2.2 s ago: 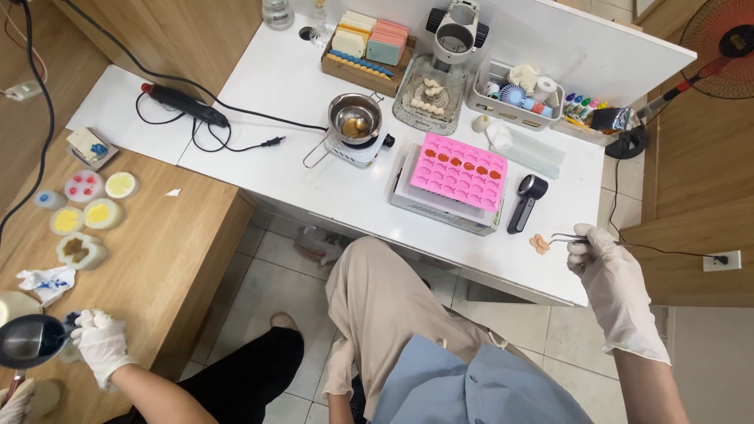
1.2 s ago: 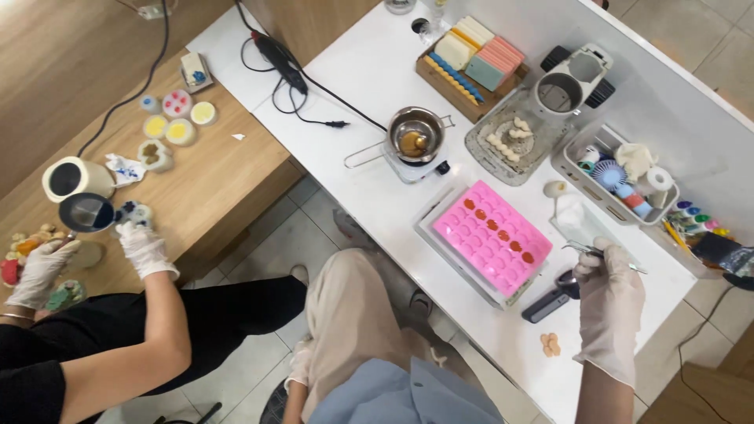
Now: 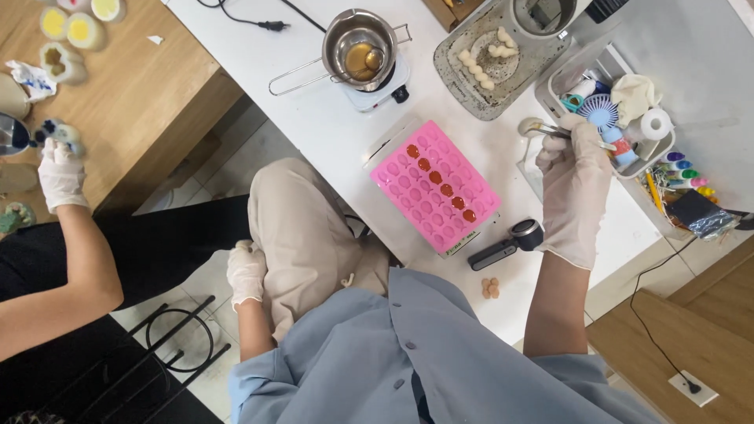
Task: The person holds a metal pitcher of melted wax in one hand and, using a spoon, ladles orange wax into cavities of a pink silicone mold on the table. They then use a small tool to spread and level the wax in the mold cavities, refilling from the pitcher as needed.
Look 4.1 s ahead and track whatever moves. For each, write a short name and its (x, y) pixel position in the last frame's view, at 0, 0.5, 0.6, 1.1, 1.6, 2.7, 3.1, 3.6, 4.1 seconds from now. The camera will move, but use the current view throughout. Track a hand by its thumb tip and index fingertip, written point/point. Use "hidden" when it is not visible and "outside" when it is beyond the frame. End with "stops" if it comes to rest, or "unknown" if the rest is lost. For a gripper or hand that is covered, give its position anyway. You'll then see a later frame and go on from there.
curved metal tweezers: (570, 135) (538, 140) (568, 143) (564, 171) (479, 100) (430, 85) (434, 89) (456, 103) (495, 115)
left hand: (256, 248)/(251, 243) (358, 154)/(356, 128) (371, 129)/(372, 108) (411, 114)/(412, 103) (409, 115)/(412, 111) stops
right hand: (590, 125)/(570, 121) (540, 136)/(532, 130) (567, 138)/(556, 136) (569, 158)/(557, 160) (479, 82)/(476, 93) (421, 85)/(425, 87) (425, 89)/(425, 91) (445, 97)/(443, 99) (500, 104)/(489, 108)

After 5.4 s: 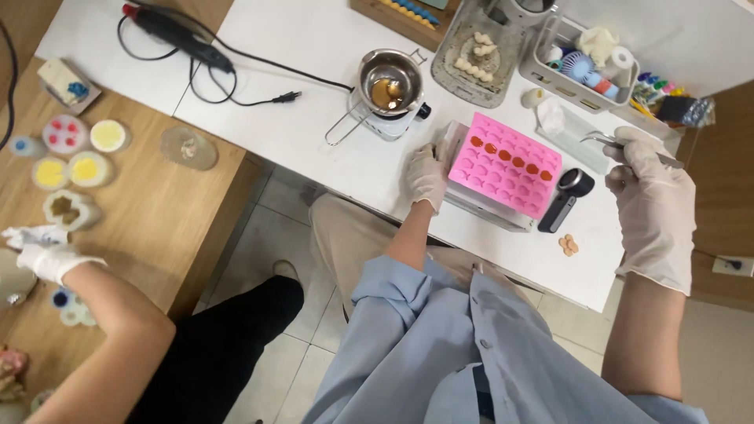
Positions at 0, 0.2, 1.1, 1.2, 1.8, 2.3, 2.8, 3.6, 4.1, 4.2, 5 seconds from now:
curved metal tweezers: (627, 147) (526, 108) (457, 62) (456, 61) (454, 64) (454, 65) (465, 62) (447, 55) (449, 53) (450, 54) (497, 65)
right hand: (631, 142)/(621, 135) (537, 105)/(529, 97) (454, 56)/(446, 57) (454, 57)/(446, 57) (453, 61)/(446, 59) (455, 61)/(448, 59) (463, 60)/(458, 60) (452, 41)/(451, 57) (452, 41)/(456, 59) (452, 42)/(459, 60) (509, 48)/(499, 54)

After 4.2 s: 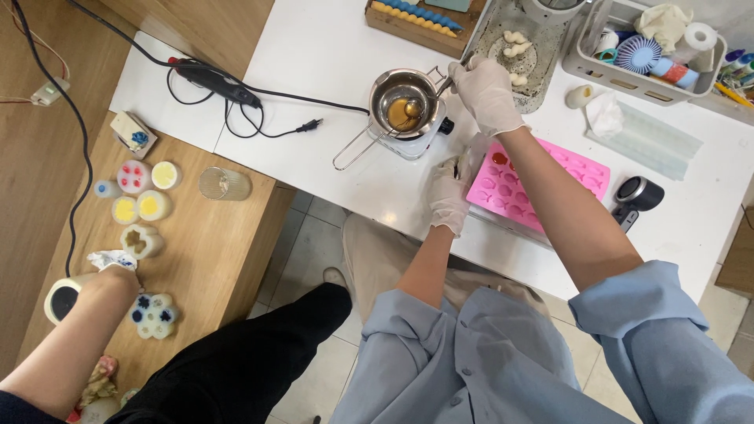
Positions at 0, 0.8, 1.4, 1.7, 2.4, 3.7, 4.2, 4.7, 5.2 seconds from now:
curved metal tweezers: (454, 77) (496, 85) (547, 136) (543, 136) (578, 125) (526, 151) stops
right hand: (452, 65)/(465, 81) (507, 66)/(498, 73) (556, 122)/(547, 130) (546, 126)/(535, 134) (588, 116)/(575, 124) (519, 154)/(543, 136) (517, 152)/(538, 138) stops

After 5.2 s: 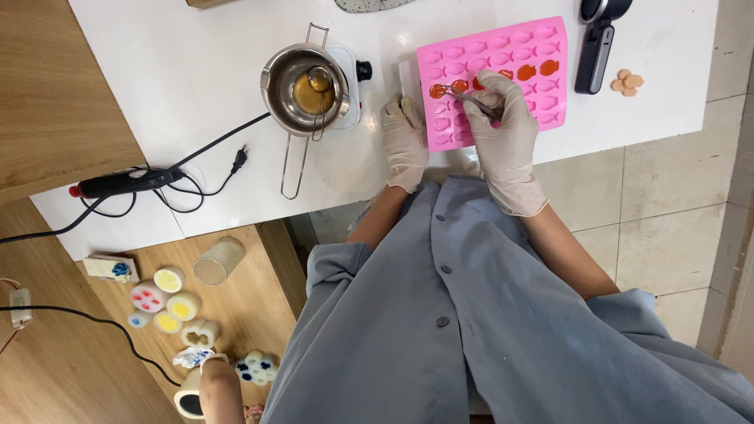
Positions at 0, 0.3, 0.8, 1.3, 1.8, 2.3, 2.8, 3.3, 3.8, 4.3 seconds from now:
curved metal tweezers: (475, 102) (474, 104) (471, 109) (470, 108) (468, 108) (469, 109) (467, 110) (466, 109) (495, 105) (478, 100)
right hand: (467, 105)/(482, 77) (468, 109)/(483, 81) (464, 113)/(479, 85) (463, 113)/(479, 84) (460, 110)/(476, 82) (461, 110)/(477, 82) (458, 111)/(471, 84) (457, 109)/(473, 82) (478, 107)/(485, 90) (497, 96)/(482, 97)

